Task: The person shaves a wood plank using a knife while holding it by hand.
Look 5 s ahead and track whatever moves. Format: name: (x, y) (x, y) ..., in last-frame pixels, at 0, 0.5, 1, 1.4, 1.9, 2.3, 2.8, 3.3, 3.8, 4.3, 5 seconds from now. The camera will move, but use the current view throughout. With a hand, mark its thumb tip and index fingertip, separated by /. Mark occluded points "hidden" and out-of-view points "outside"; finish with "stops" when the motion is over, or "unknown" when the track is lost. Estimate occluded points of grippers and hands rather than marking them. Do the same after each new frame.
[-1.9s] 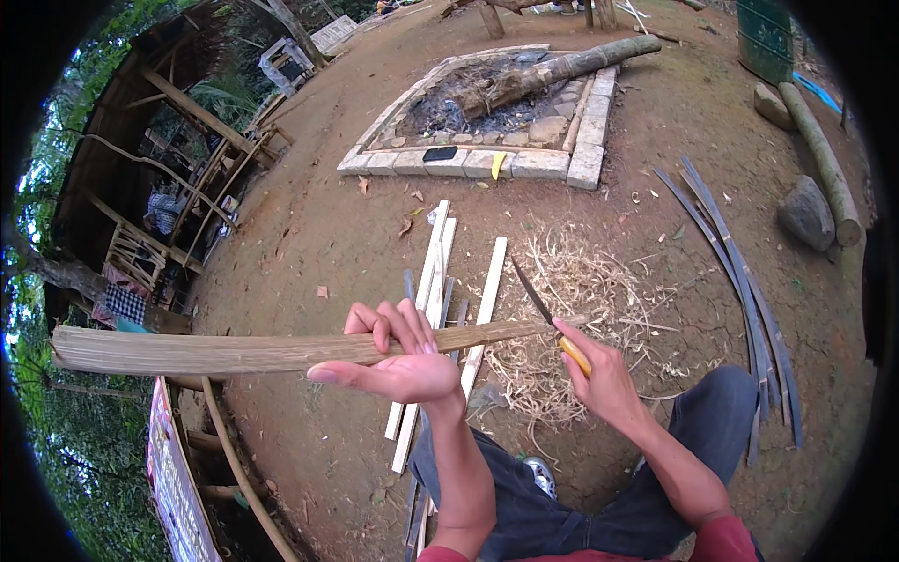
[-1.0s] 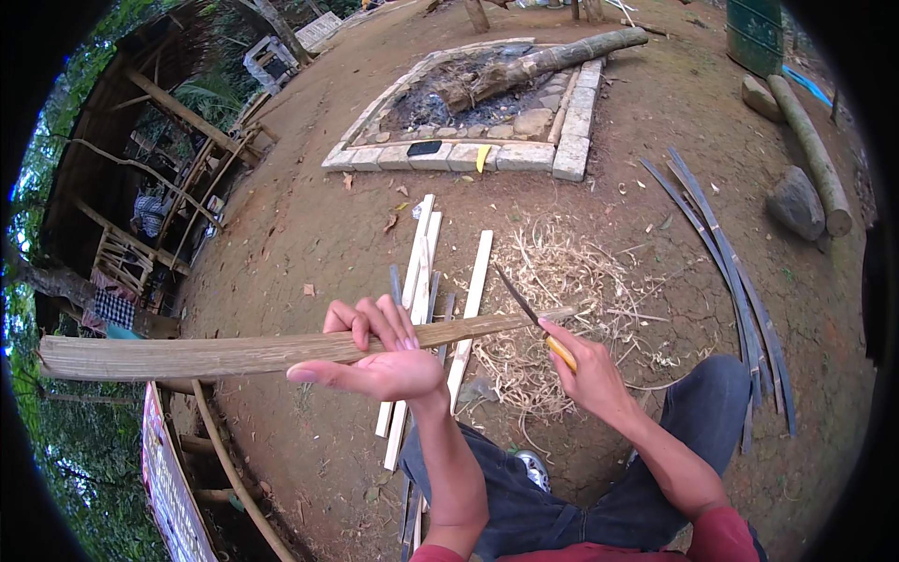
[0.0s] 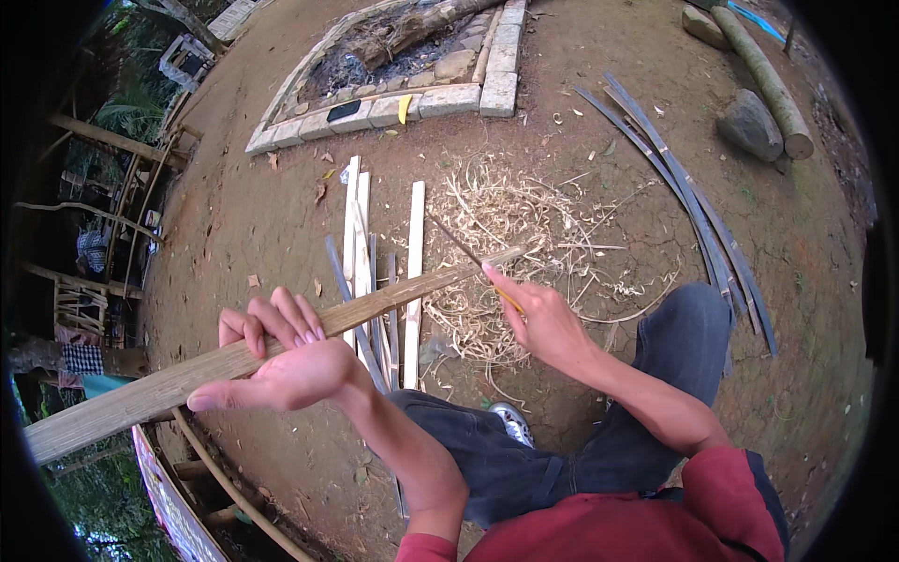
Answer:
long flat bamboo plank: (302, 332) (316, 324) (332, 328) (351, 316) (361, 321) (369, 316) (360, 322) (363, 315) (357, 317) (341, 319) (315, 323)
yellow-handled knife: (480, 266) (512, 233) (478, 277) (481, 241) (488, 253) (485, 261) (482, 266) (502, 240) (481, 262) (499, 276) (498, 286)
left hand: (184, 408)/(258, 349) (190, 401)/(268, 345) (189, 416)/(272, 346) (194, 414)/(285, 335) (202, 427)/(292, 338) (197, 424)/(291, 338) (192, 431)/(279, 340) (194, 425)/(286, 336) (187, 413)/(268, 343) (185, 402)/(260, 341) (187, 391)/(233, 352)
right hand: (511, 305)/(492, 265) (528, 272)/(520, 230) (506, 311)/(489, 267) (506, 303)/(494, 255) (511, 302)/(501, 253) (511, 307)/(495, 266) (509, 304)/(492, 263) (519, 290)/(511, 241) (511, 309)/(502, 265) (518, 307)/(506, 274) (517, 317)/(502, 283)

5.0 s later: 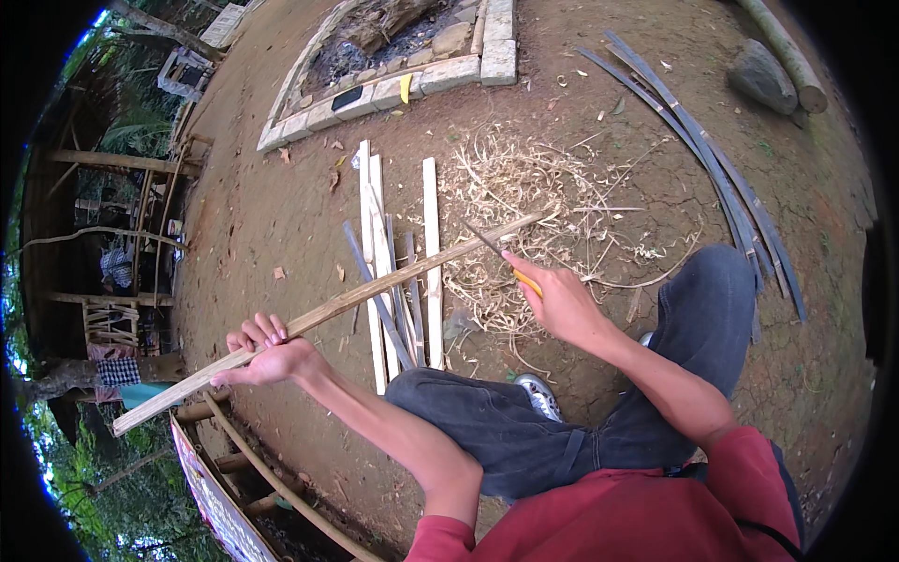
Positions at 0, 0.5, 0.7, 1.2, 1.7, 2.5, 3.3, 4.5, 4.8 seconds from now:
long flat bamboo plank: (323, 311) (241, 305) (228, 225) (301, 243) (332, 283) (385, 261) (410, 252) (444, 251) (413, 254)
yellow-handled knife: (503, 257) (518, 157) (541, 171) (535, 219) (561, 206) (540, 220) (485, 224) (528, 208) (534, 215)
left hand: (208, 387)/(248, 347) (190, 332)/(240, 307) (166, 253)/(230, 229) (228, 286)/(296, 231) (251, 349)/(313, 275) (250, 367)/(313, 283) (244, 373)/(312, 285) (270, 401)/(345, 293) (252, 383)/(324, 291)
right hand: (525, 287)/(507, 254) (558, 185)/(524, 151) (573, 199)/(548, 167) (557, 236)/(539, 212) (578, 234)/(562, 189) (557, 245)/(542, 205) (542, 263)/(512, 225) (546, 252)/(531, 213) (555, 248)/(554, 208)

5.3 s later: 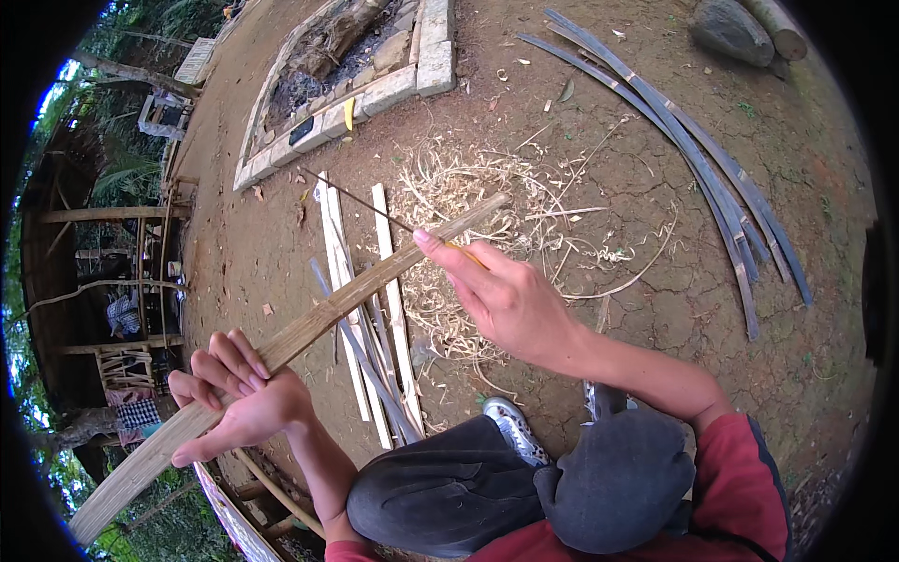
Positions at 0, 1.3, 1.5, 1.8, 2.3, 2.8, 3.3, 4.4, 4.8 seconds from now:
long flat bamboo plank: (288, 343) (297, 343) (299, 353) (298, 353) (299, 334) (306, 312) (300, 284) (305, 283) (292, 283)
yellow-handled knife: (407, 229) (474, 238) (454, 225) (449, 226) (471, 233) (459, 216) (488, 221) (484, 228) (466, 226)
left hand: (168, 470)/(210, 394) (171, 494)/(215, 401) (182, 502)/(226, 407) (175, 505)/(223, 405) (155, 505)/(212, 387) (138, 482)/(209, 356) (113, 465)/(193, 328) (119, 456)/(199, 323) (116, 446)/(192, 316)
right hand: (464, 286)/(430, 232) (499, 281)/(480, 247) (485, 264)/(463, 216) (481, 284)/(461, 237) (488, 269)/(467, 227) (488, 262)/(469, 223) (505, 253)/(488, 220) (506, 265)/(489, 230) (495, 269)/(477, 234)

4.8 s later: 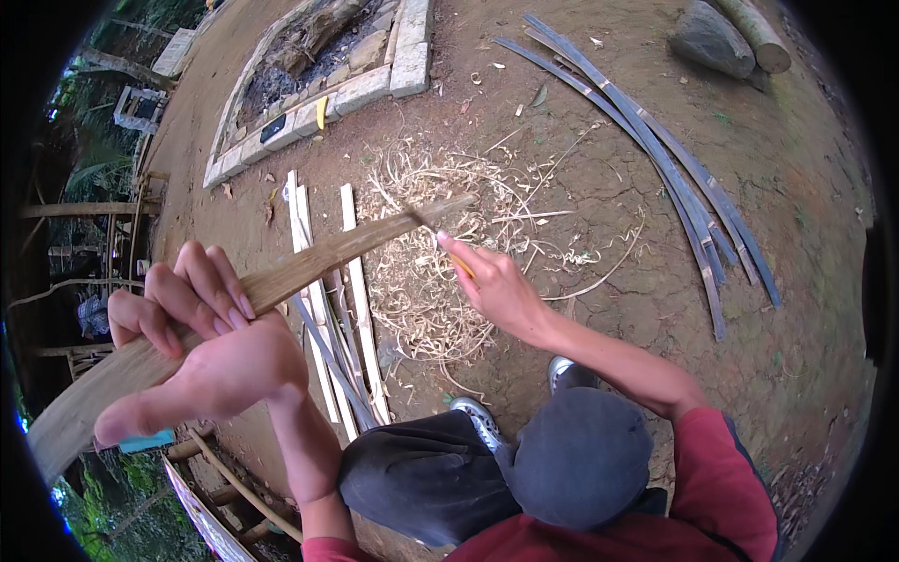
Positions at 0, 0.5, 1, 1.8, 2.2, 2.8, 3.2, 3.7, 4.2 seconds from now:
long flat bamboo plank: (264, 289) (265, 294) (282, 286) (292, 278) (284, 283) (269, 249) (280, 244) stops
yellow-handled knife: (433, 230) (447, 206) (447, 175) (451, 193) (450, 196) (467, 208) (449, 201) (448, 213) (433, 204)
left hand: (99, 457)/(166, 322) (96, 449)/(166, 316) (95, 470)/(162, 322) (92, 464)/(169, 302) (93, 474)/(170, 320) (70, 414)/(163, 282) (66, 422)/(165, 280) (62, 407)/(170, 269) (58, 414)/(155, 275)
right hand: (461, 273)/(444, 238) (470, 246)/(453, 202) (459, 237)/(445, 193) (475, 249)/(460, 206) (473, 248)/(461, 203) (491, 249)/(478, 213) (473, 241)/(456, 197) (470, 241)/(455, 197) (459, 251)/(443, 209)

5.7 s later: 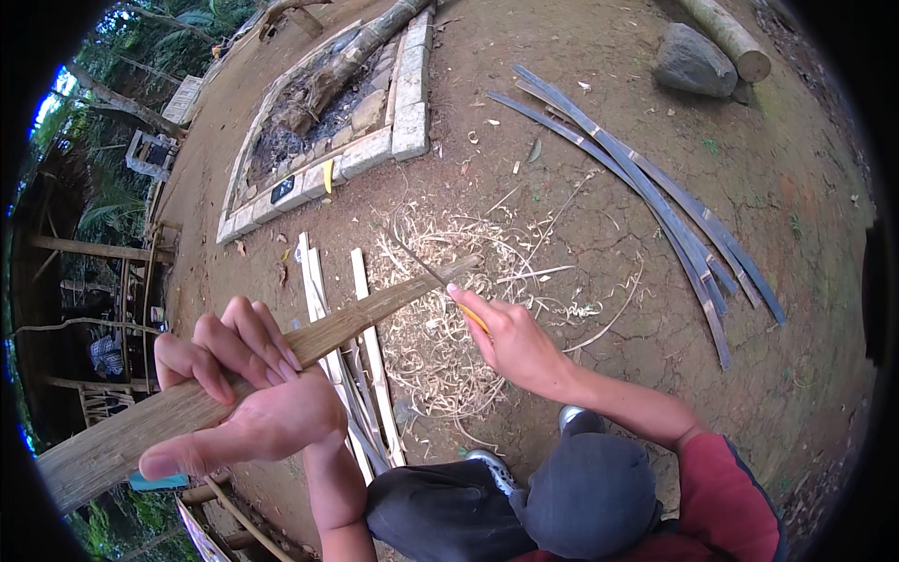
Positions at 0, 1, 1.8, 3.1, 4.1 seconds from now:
long flat bamboo plank: (292, 350) (289, 357) (233, 332) (269, 413) (281, 415)
yellow-handled knife: (445, 285) (482, 274) (526, 308) (374, 345) (371, 354)
left hand: (133, 480)/(213, 376) (142, 479)/(213, 380) (107, 391)/(164, 357) (164, 515)/(202, 451) (172, 536)/(206, 453)
right hand: (474, 322)/(457, 285) (502, 308)/(493, 277) (538, 339)/(540, 303) (435, 384)/(390, 344) (433, 395)/(383, 359)

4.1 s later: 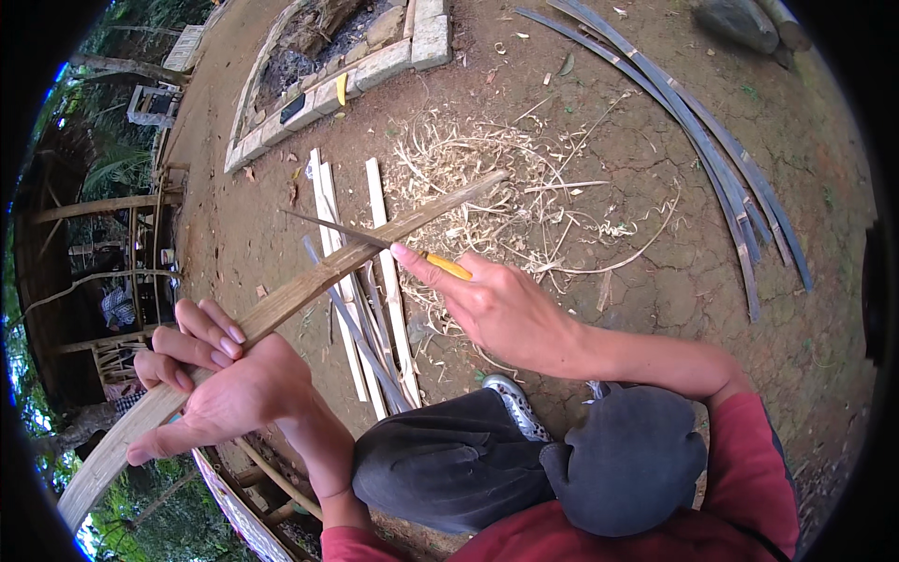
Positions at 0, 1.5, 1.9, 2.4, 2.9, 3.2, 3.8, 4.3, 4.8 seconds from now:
long flat bamboo plank: (270, 312) (296, 306) (297, 300) (295, 300) (290, 294) (294, 290) (270, 291) (281, 286) (270, 288)
yellow-handled knife: (385, 246) (462, 216) (455, 207) (472, 202) (475, 214) (448, 218) (461, 198) (472, 199) (453, 208)
left hand: (130, 478)/(179, 368) (138, 531)/(182, 378) (128, 516)/(183, 380) (126, 496)/(190, 369) (110, 490)/(169, 364) (101, 486)/(166, 359) (98, 466)/(165, 347) (109, 465)/(177, 342) (104, 459)/(162, 335)
right hand: (456, 298)/(399, 250) (497, 271)/(466, 226) (498, 254)/(467, 212) (492, 247)/(467, 205) (509, 258)/(482, 208) (491, 261)/(462, 217) (495, 236)/(467, 199) (498, 248)/(476, 207) (487, 250)/(464, 200)

